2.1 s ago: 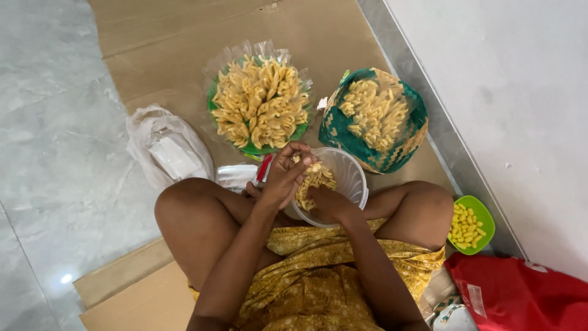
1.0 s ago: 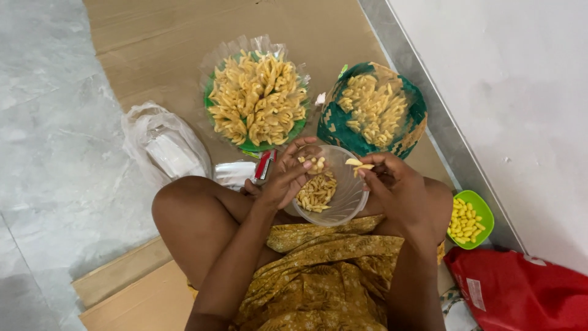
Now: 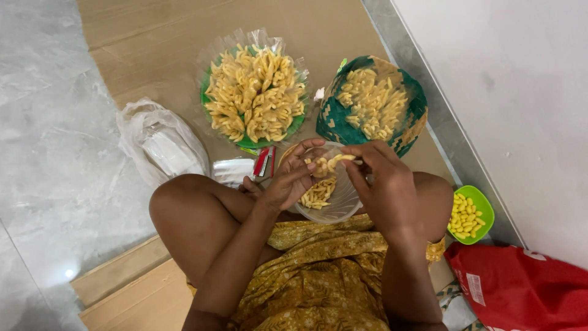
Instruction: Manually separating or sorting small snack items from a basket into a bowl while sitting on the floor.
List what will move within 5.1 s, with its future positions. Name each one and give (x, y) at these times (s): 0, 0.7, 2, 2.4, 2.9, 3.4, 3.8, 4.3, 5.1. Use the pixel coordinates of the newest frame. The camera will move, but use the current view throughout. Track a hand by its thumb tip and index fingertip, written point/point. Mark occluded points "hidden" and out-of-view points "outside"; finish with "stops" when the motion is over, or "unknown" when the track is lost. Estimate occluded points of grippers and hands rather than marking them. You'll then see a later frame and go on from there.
small clear plastic snack pouch: (322, 165) (320, 169) (322, 167) (324, 163) (318, 160) (307, 156) (307, 153) (378, 110) (359, 86)
left hand: (314, 162)/(322, 141) (323, 173)/(330, 147) (327, 170)/(331, 146) (326, 169)/(330, 145) (321, 168)/(322, 139) (311, 160)/(307, 140) (308, 157)/(301, 135) (255, 135)/(255, 124) (226, 130)/(222, 123)
right hand: (344, 160)/(346, 148) (329, 182)/(326, 163) (342, 181)/(332, 171) (339, 179)/(335, 171) (331, 173)/(328, 160) (321, 165)/(318, 161) (322, 161)/(325, 163) (400, 114)/(388, 115) (351, 95)/(350, 99)

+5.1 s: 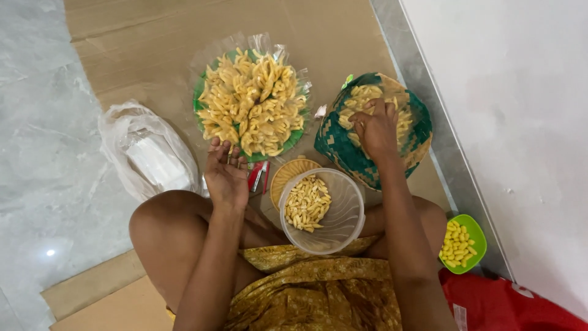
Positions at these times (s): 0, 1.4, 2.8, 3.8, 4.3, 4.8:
left hand: (219, 148)/(215, 139) (226, 151)/(219, 140) (335, 134)/(348, 127) (343, 136)/(338, 132) (346, 136)/(343, 133) (354, 135)/(355, 133)
right hand: (355, 116)/(354, 120) (353, 153)/(348, 146) (365, 155)/(359, 145) (339, 154)/(341, 150) (357, 151)/(361, 147) (378, 134)/(377, 145)

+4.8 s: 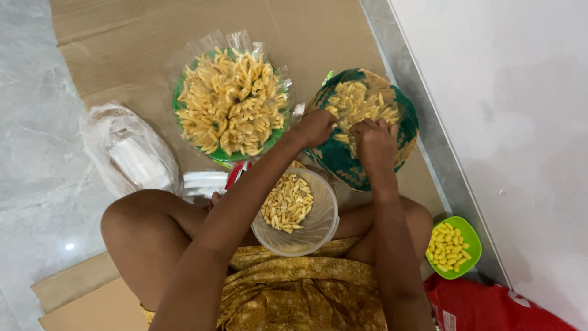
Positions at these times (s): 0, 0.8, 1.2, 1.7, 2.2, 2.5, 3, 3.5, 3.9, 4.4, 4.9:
small clear plastic snack pouch: hidden hidden hidden hidden hidden hidden (220, 176) (292, 159) (311, 178) (307, 197) (290, 213)
left hand: (333, 126)/(336, 124) (329, 133)/(328, 140) (303, 127)/(312, 104) (201, 174)/(199, 175) (206, 176)/(200, 172) (199, 172)/(198, 172) (218, 173)/(211, 167) (288, 158)/(292, 149) (308, 184)/(301, 178) (304, 194)/(295, 191) (292, 214)/(296, 200)
right hand: (356, 124)/(355, 135) (360, 137)/(354, 126) (375, 153)/(369, 137) (385, 181)/(376, 166) (387, 180)/(380, 166) (388, 180)/(382, 166) (388, 180)/(383, 166) (391, 181)/(383, 167) (389, 188)/(375, 178) (320, 203)/(317, 196) (290, 227)/(287, 208)

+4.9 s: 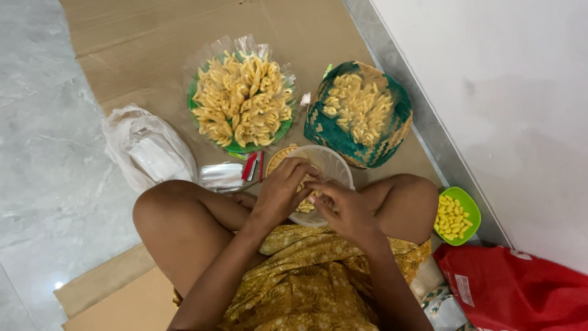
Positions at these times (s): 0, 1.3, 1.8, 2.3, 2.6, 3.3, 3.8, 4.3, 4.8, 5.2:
small clear plastic snack pouch: (311, 187) (310, 173) (311, 176) (310, 178) (310, 176) (304, 170) stops
handful of yellow snack sticks: hidden hidden hidden hidden hidden hidden hidden hidden (320, 180) (354, 176)
left hand: (312, 190)/(316, 174) (304, 182)/(315, 160) (310, 184)/(316, 163) (312, 192)/(318, 165) (310, 188)/(318, 162) (307, 178)/(308, 152) stops
right hand: (314, 197)/(309, 181) (333, 191)/(321, 168) (326, 194)/(314, 182) (323, 191)/(309, 173) (320, 195)/(310, 172) (316, 194)/(317, 183) (296, 210)/(299, 196) (299, 213)/(299, 198) (312, 185)/(311, 172) (341, 179)/(336, 172)

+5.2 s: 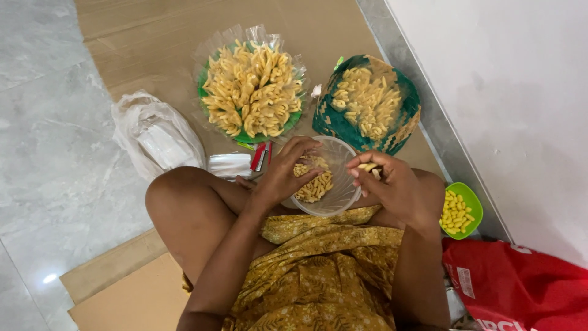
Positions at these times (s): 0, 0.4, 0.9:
right hand: (355, 171)/(349, 164) (354, 165)/(347, 152) (348, 164)/(354, 147)

